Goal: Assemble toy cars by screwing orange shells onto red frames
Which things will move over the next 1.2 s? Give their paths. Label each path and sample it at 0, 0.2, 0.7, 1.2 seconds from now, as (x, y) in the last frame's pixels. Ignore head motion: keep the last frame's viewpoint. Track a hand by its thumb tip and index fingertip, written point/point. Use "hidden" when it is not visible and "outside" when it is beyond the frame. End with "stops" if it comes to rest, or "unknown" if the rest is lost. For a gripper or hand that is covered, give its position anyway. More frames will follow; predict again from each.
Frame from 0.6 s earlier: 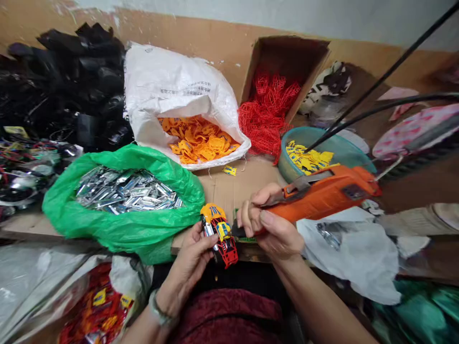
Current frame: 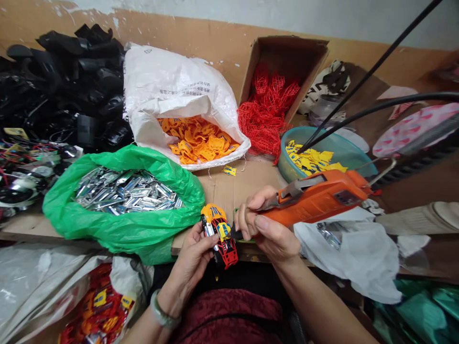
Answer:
orange electric screwdriver: (313, 201) (312, 202) (304, 197) (301, 192)
right hand: (257, 218)/(257, 208) (256, 221)/(255, 211) (252, 222)/(252, 212) (260, 210)/(256, 200)

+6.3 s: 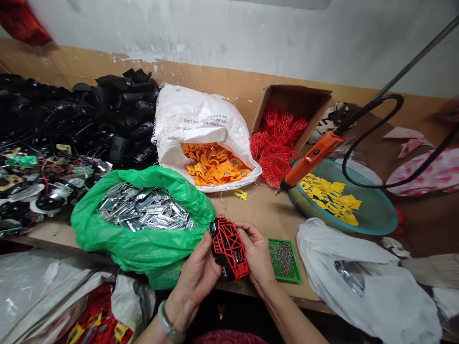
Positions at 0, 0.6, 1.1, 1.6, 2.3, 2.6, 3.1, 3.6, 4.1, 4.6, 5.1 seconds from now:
black toy car chassis: (226, 250) (219, 248) (222, 243) (225, 245) (221, 242) (220, 243) (221, 275) (215, 262) (231, 269) (232, 274) (229, 281)
red lattice car frame: (231, 247) (220, 245) (224, 240) (231, 237) (223, 240) (222, 241) (222, 272) (217, 259) (234, 270) (234, 275) (229, 283)
orange car shell: hidden hidden hidden hidden hidden hidden hidden (218, 181) (233, 234) (236, 240) (235, 248)
left hand: (214, 230)/(221, 227) (220, 235)/(220, 230) (224, 232)/(220, 227) (225, 229)/(223, 225) (224, 230)/(222, 227) (225, 232)/(221, 229) (223, 256)/(223, 245) (219, 241)/(219, 232) (239, 248)/(232, 235) (242, 261)/(234, 240) (234, 249)/(234, 244)
right hand: (236, 227)/(234, 226) (228, 268)/(235, 260) (231, 267)/(236, 261) (238, 258)/(244, 254) (230, 267)/(234, 262) (229, 268)/(234, 266) (230, 179)/(227, 171) (226, 187)/(216, 179) (238, 236)/(227, 228) (236, 245)/(232, 228) (240, 240)/(230, 234)

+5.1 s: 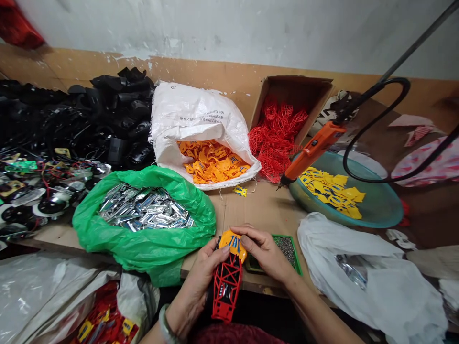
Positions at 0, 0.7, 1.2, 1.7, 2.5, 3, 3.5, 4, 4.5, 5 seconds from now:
black toy car chassis: (227, 278) (223, 293) (211, 306) (217, 307) (222, 286) (218, 293) (219, 288) (221, 295) (210, 309) (218, 322)
red lattice car frame: (227, 280) (223, 294) (211, 309) (216, 310) (220, 288) (217, 295) (218, 290) (219, 297) (207, 309) (207, 316)
orange car shell: (233, 245) (200, 244) (209, 255) (210, 252) (229, 252) (231, 256) (231, 255) (229, 259) (226, 269) (230, 275)
left hand: (232, 246)/(232, 240) (232, 265)/(234, 259) (221, 286)/(225, 275) (226, 289)/(231, 272) (224, 251)/(229, 251) (226, 262)/(229, 257) (225, 260)/(230, 249) (227, 264)/(231, 256) (215, 267)/(220, 264) (224, 272)/(222, 281)
right hand: (238, 237)/(228, 231) (227, 237)/(220, 237) (212, 247)/(206, 239) (221, 252)/(213, 241) (243, 260)/(221, 252) (246, 261)/(225, 257) (246, 260)/(230, 251) (248, 268)/(225, 257) (247, 274)/(226, 265) (238, 271)/(227, 276)

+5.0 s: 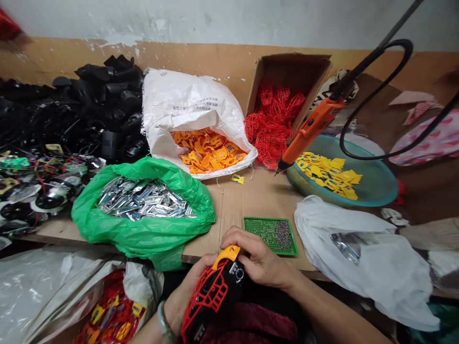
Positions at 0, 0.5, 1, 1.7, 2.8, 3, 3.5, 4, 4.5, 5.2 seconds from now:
orange electric screwdriver: (308, 131) (308, 131) (308, 131) (308, 131) (308, 131) (308, 131) (326, 163) (322, 192) (305, 197) (322, 186)
black toy car chassis: (217, 297) (227, 264) (233, 261) (222, 288) (224, 274) (228, 269) (230, 267) (235, 260) stops
red lattice car frame: (207, 292) (215, 261) (216, 262) (211, 286) (224, 272) (228, 268) (230, 267) (235, 260) stops
orange car shell: (227, 255) (239, 239) (242, 235) (231, 251) (226, 237) (230, 237) (234, 234) stops
left hand: (222, 254)/(221, 262) (232, 293)/(232, 238) (231, 280)/(231, 236) (212, 244)/(235, 239) (228, 238)/(228, 229) (231, 237)/(230, 228) (236, 236)/(233, 230) (239, 232)/(236, 227) stops
right hand: (235, 252)/(224, 256) (235, 249)/(237, 246) (240, 241)/(234, 241) (229, 251)/(224, 250) (238, 231)/(233, 220) (298, 181)/(317, 167) (285, 180)/(293, 168) (284, 197)/(286, 193) (275, 201)/(277, 197) (290, 192)/(290, 187)

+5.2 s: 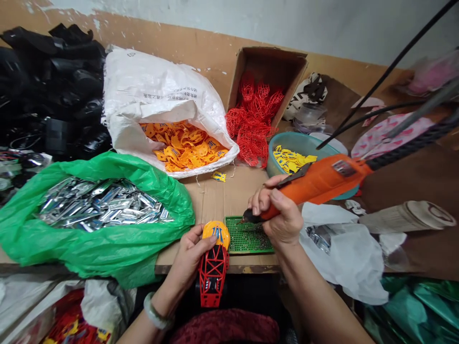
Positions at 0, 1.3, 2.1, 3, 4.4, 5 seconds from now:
orange electric screwdriver: (310, 187) (264, 193) (283, 198) (286, 199) (300, 212) (289, 215)
right hand: (271, 191)/(271, 185) (224, 205)/(230, 200) (253, 201)/(256, 195) (254, 202)/(257, 197) (256, 211)/(257, 202) (244, 219)/(247, 210)

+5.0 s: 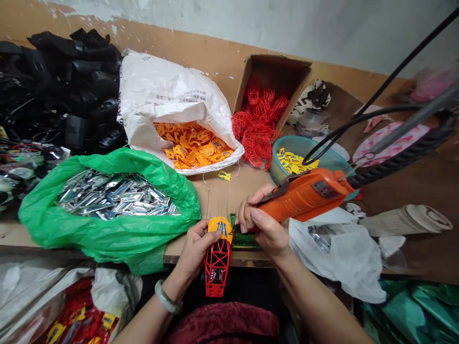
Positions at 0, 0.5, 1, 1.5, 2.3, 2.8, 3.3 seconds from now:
orange electric screwdriver: (296, 199) (291, 197) (302, 203) (298, 201) (328, 190) (298, 195) (295, 205)
black toy car chassis: (217, 260) (218, 260) (224, 281) (225, 281) (231, 279) stops
red lattice car frame: (217, 260) (218, 260) (224, 279) (225, 279) (232, 278) stops
orange car shell: (220, 228) (220, 228) (224, 240) (225, 241) (229, 240) (227, 241) (225, 241)
left hand: (224, 230)/(223, 226) (225, 231)/(221, 228) (228, 242)/(225, 237) (226, 244)/(224, 239) (229, 250)/(228, 238) (228, 252)/(228, 241) (231, 251)/(231, 242)
right hand: (252, 209)/(254, 202) (264, 204)/(262, 197) (272, 206)/(274, 200) (269, 204)/(272, 199) (287, 197)/(282, 188) (258, 210)/(257, 202) (252, 223)/(250, 215)

